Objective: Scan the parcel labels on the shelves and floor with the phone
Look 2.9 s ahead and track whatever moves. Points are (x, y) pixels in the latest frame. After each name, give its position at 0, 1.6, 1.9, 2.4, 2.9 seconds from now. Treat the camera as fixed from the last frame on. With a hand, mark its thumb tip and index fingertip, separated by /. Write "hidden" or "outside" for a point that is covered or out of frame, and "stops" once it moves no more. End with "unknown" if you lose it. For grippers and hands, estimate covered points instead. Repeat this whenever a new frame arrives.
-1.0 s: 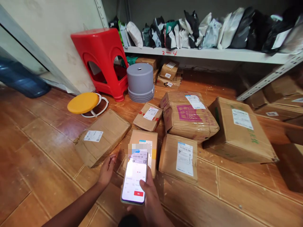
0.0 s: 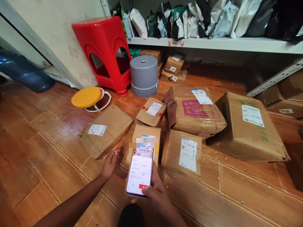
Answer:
smartphone: (140, 172) hidden (112, 167) (84, 144) (80, 144)
flat cardboard parcel with white label: (106, 131) (108, 130) (106, 129) (100, 133) (100, 133)
left hand: (117, 152)/(119, 152) (97, 146)/(101, 150) (97, 149)/(97, 150) (84, 152)/(87, 150) (85, 152)/(87, 150)

